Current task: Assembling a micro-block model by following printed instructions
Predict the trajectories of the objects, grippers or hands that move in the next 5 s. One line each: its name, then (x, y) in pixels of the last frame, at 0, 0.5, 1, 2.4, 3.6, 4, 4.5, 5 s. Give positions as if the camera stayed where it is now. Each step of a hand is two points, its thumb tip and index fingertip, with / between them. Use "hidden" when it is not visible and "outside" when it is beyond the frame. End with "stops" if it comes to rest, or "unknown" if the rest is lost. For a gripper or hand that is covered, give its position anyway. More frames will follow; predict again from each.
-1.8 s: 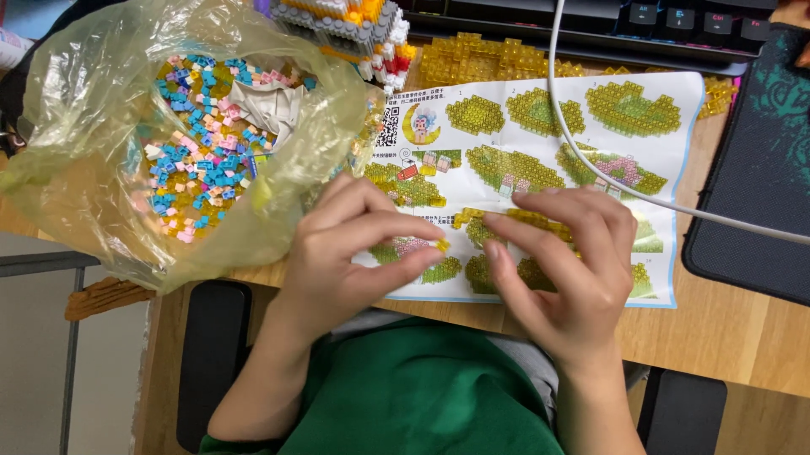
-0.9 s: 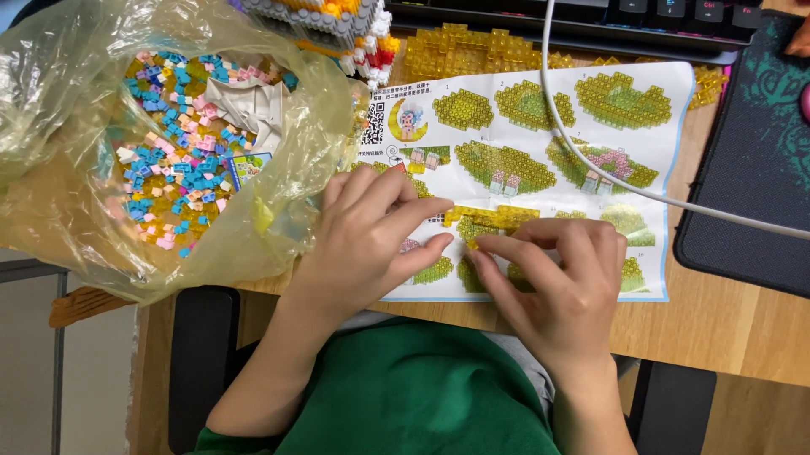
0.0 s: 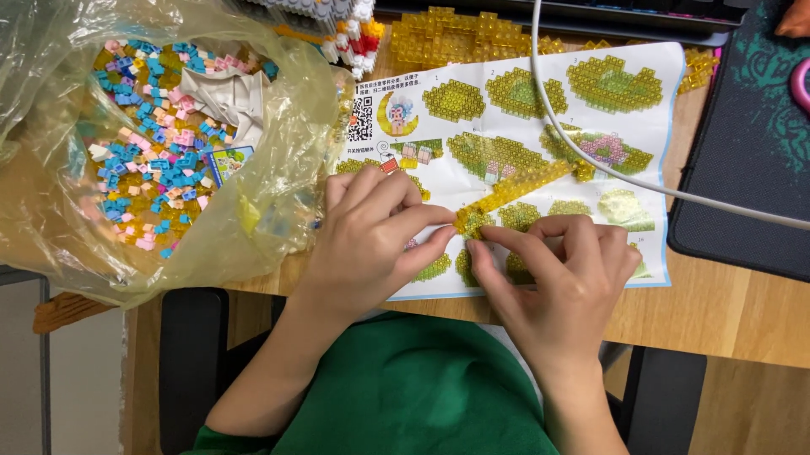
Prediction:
long translucent yellow block assembly: (525, 185) (527, 185) (529, 188) (528, 188) (516, 191) (532, 194) (522, 195) (508, 214)
small yellow brick: hidden hidden hidden hidden hidden hidden (459, 188) (451, 228)
left hand: (452, 221)/(449, 224) (456, 219)/(462, 220) (457, 225)/(455, 232) (452, 232)/(458, 227) (403, 199)/(402, 160) (433, 162)/(433, 145) (454, 186)/(448, 188) (448, 227)/(435, 231)
right hand: (478, 237)/(491, 229) (472, 242)/(480, 232) (465, 239)/(476, 237) (475, 230)/(494, 258) (494, 212)/(491, 199) (494, 212)/(495, 198) (500, 215)/(502, 208) (496, 217)/(498, 198)

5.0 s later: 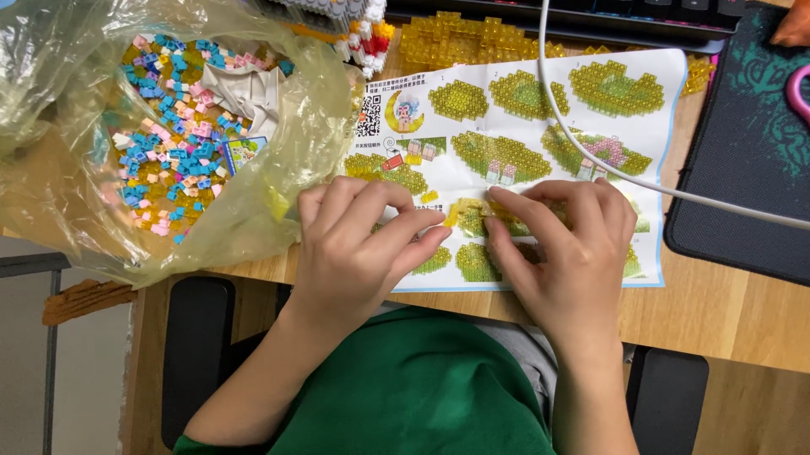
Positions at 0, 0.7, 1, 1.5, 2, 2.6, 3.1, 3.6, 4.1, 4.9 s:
long translucent yellow block assembly: (506, 211) (505, 233) (499, 228) (503, 227) (513, 219) (530, 215) (530, 215) (530, 215) (537, 220) (541, 221)
right hand: (494, 214)/(496, 194) (476, 223)/(467, 201) (472, 222)/(465, 205) (476, 218)/(469, 201) (479, 205)/(467, 188) (656, 260)/(639, 250) (706, 294)/(702, 295) (665, 271)/(654, 266) (550, 241)/(571, 226) (557, 242)/(577, 227)

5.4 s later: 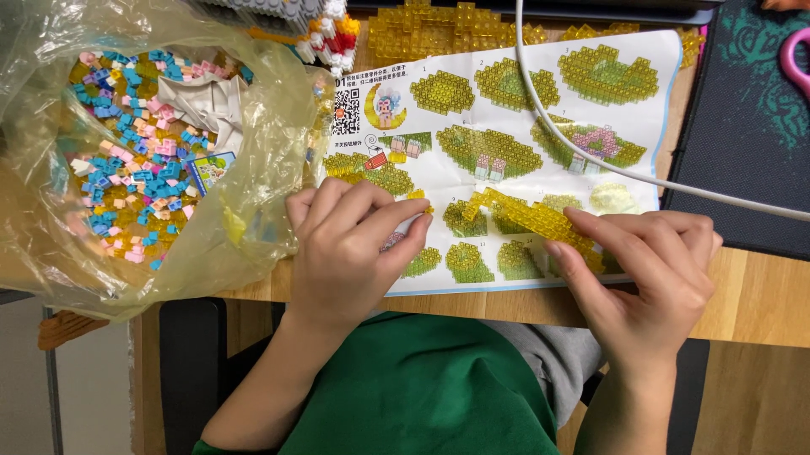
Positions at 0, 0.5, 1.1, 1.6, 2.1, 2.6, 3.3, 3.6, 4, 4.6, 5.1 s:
left hand: (423, 209)/(424, 212) (424, 209)/(426, 211) (424, 210)/(427, 212) (425, 210)/(426, 212) (425, 210)/(426, 212) (426, 211)/(427, 214) (426, 212)/(427, 215) (425, 213)/(428, 214) (428, 213)/(428, 214) (430, 220)/(427, 217) (431, 225)/(428, 213)

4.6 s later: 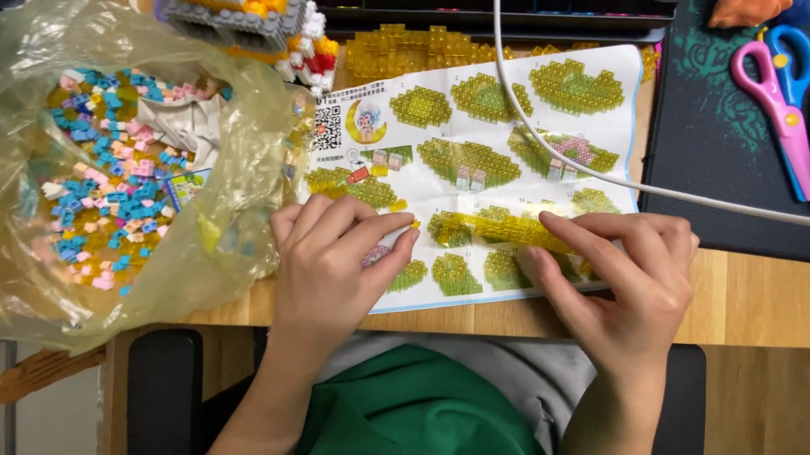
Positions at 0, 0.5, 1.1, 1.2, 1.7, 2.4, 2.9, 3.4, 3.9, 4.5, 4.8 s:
left hand: (413, 229)/(410, 226) (414, 235)/(411, 222) (415, 237)/(410, 223) (415, 236)/(410, 223) (416, 236)/(413, 222) (414, 235)/(411, 220) (419, 235)/(416, 220) (423, 237)/(419, 218) (430, 246)/(430, 229) (430, 251)/(435, 233) (430, 250)/(435, 235)
right hand: (535, 238)/(549, 219) (537, 240)/(550, 212) (534, 247)/(545, 219) (535, 245)/(546, 218) (530, 238)/(539, 208) stops

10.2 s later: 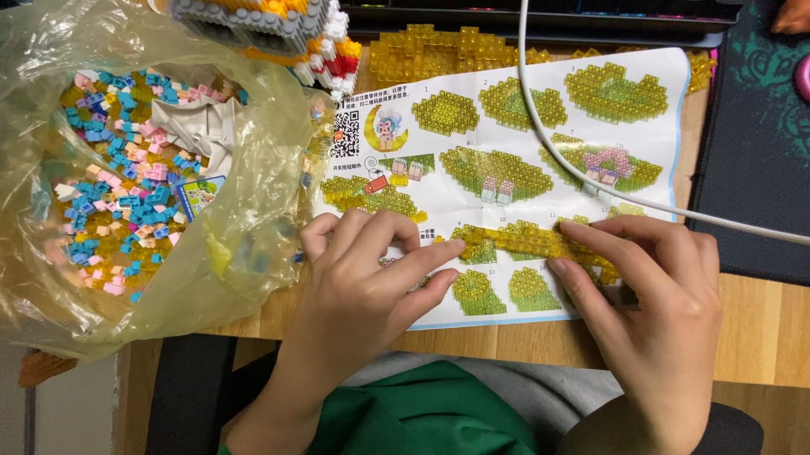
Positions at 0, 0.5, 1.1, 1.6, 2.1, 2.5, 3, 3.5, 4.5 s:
long translucent yellow block assembly: (533, 240) (533, 240) (531, 239) (537, 255) (547, 279) (541, 268) (519, 231) stops
left hand: (452, 268)/(458, 255) (450, 268)/(458, 255) (450, 268)/(456, 253) (442, 277)/(445, 262) (474, 268)/(473, 249) (480, 269)/(480, 244) (400, 222)/(393, 200) (413, 180)/(405, 184) (421, 174)/(420, 162)
right hand: (560, 260)/(572, 227) (559, 259)/(574, 225) (560, 255)/(569, 224) (562, 268)/(584, 244) (503, 278)/(504, 244) (503, 260)/(517, 250) (502, 238)/(499, 209) (496, 239)/(491, 201) (502, 245)/(499, 205)

